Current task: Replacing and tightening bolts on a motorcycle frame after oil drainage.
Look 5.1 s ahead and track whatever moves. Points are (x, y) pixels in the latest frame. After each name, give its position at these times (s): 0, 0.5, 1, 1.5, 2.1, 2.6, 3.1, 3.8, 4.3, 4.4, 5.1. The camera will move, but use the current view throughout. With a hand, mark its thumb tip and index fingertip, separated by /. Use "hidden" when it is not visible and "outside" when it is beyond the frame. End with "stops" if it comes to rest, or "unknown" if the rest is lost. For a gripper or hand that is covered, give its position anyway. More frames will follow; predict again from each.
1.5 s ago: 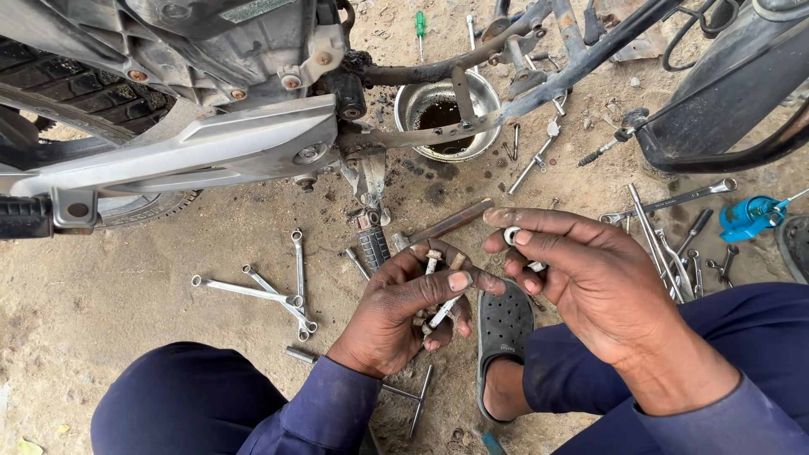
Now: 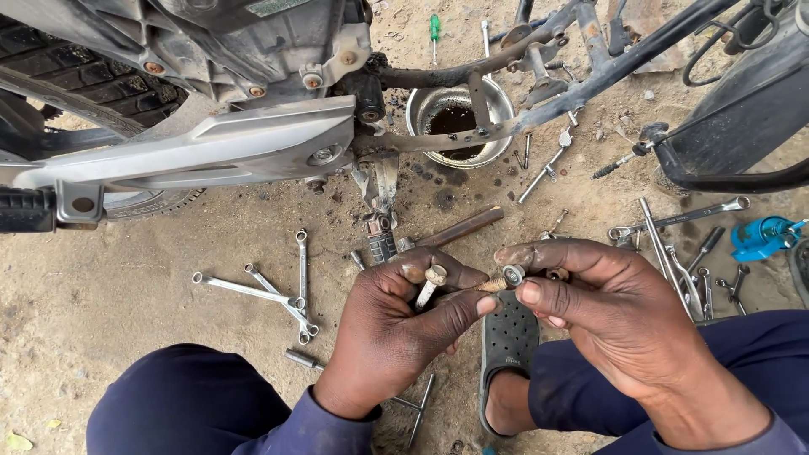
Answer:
rusty long bolt: (490, 286) (490, 284) (490, 285) (507, 303) (495, 290) (497, 296) (502, 300) (439, 278) (440, 258) (438, 256) (444, 260)
silver flange bolt: (429, 288) (439, 292) (441, 295) (457, 310) (448, 297) (453, 303) (455, 305) (422, 257) (422, 263) stops
silver flange bolt: hidden hidden hidden hidden hidden hidden hidden (457, 319) (474, 278) (471, 275) (488, 268)
silver flange nut: (512, 274) (508, 280) (507, 280) (522, 303) (510, 287) (513, 293) (516, 300) (453, 243) (447, 242) (444, 241) (453, 243)
small dark nut: hidden hidden hidden hidden hidden hidden hidden hidden hidden (561, 252) (535, 248)
left hand: (484, 304)/(477, 292) (484, 303)/(483, 294) (485, 303)/(485, 296) (502, 319)/(496, 308) (491, 311)/(484, 298) (495, 313)/(490, 300) (499, 313)/(491, 301) (436, 249)/(458, 261) (455, 269)/(458, 261) (452, 265)/(454, 260) (463, 275)/(467, 266)
right hand: (536, 290)/(513, 266) (519, 299)/(503, 272) (520, 297)/(510, 285) (523, 274)/(537, 327) (529, 273)/(530, 316) (529, 269)/(523, 314) (519, 271)/(518, 314) (500, 317)/(493, 300) (538, 264)/(528, 257) (560, 257)/(544, 245) (560, 258)/(536, 242)

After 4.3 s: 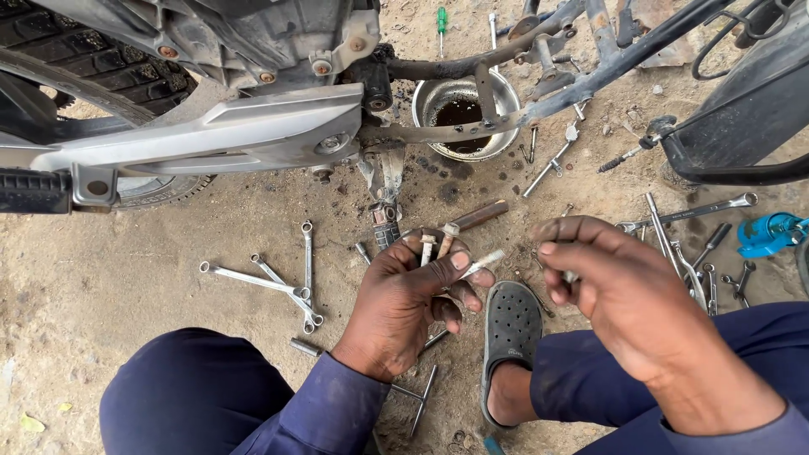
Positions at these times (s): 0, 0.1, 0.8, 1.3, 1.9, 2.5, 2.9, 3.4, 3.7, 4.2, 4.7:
rusty long bolt: (445, 245) (443, 244) (449, 246) (450, 250) (455, 259) (461, 260) (476, 266) (460, 265) (466, 275) (454, 270) (458, 271)
silver flange bolt: (426, 250) (425, 249) (430, 251) (430, 254) (434, 263) (441, 266) (455, 272) (437, 262) (443, 266) (431, 262) (436, 264)
silver flange bolt: (478, 265) (475, 263) (492, 255) (495, 263) (497, 270) (504, 272) (509, 281) (494, 275) (504, 286) (496, 281) (476, 269)
silver flange nut: (451, 230) (449, 228) (458, 230) (459, 234) (468, 248) (473, 254) (489, 258) (476, 256) (484, 266) (470, 261) (474, 263)
small dark nut: hidden (565, 241) (539, 236) (519, 252) (515, 265) (515, 269) (510, 270) (503, 271) (511, 283) (503, 278) (484, 264)
left hand: (459, 256)/(462, 249) (456, 252)/(458, 248) (468, 262)/(472, 253) (468, 265)/(475, 261) (478, 272)/(476, 272) (484, 277)/(480, 273) (499, 294)/(493, 286) (487, 280)/(477, 288) (494, 289)/(469, 300) (484, 283)/(469, 294) (483, 282)/(467, 289)
right hand: (543, 253)/(532, 247) (564, 246)/(548, 234) (564, 246)/(541, 231) (539, 265)/(528, 240) (531, 277)/(518, 251) (526, 270)/(524, 279) (527, 268)/(534, 290) (523, 282)/(508, 265) (519, 269)/(518, 304) (529, 262)/(536, 311) (514, 272)/(512, 308)

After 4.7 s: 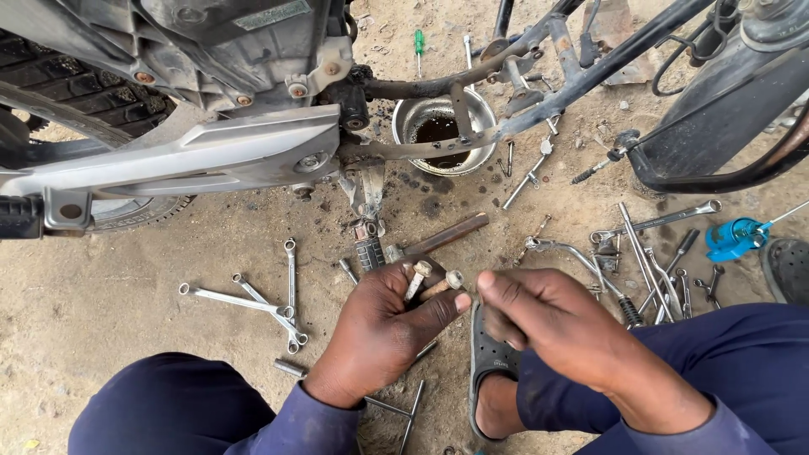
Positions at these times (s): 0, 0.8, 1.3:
rusty long bolt: (439, 287) (410, 251) hidden
silver flange bolt: (417, 281) (397, 257) hidden
silver flange bolt: (456, 285) (429, 267) hidden
silver flange nut: (454, 279) (409, 234) hidden
small dark nut: (464, 280) (430, 255) hidden
left hand: (463, 298)/(448, 305) (422, 264)/(439, 240) (441, 301)/(437, 312)
right hand: (493, 287)/(493, 323) (444, 404)/(487, 398) outside/(474, 439)

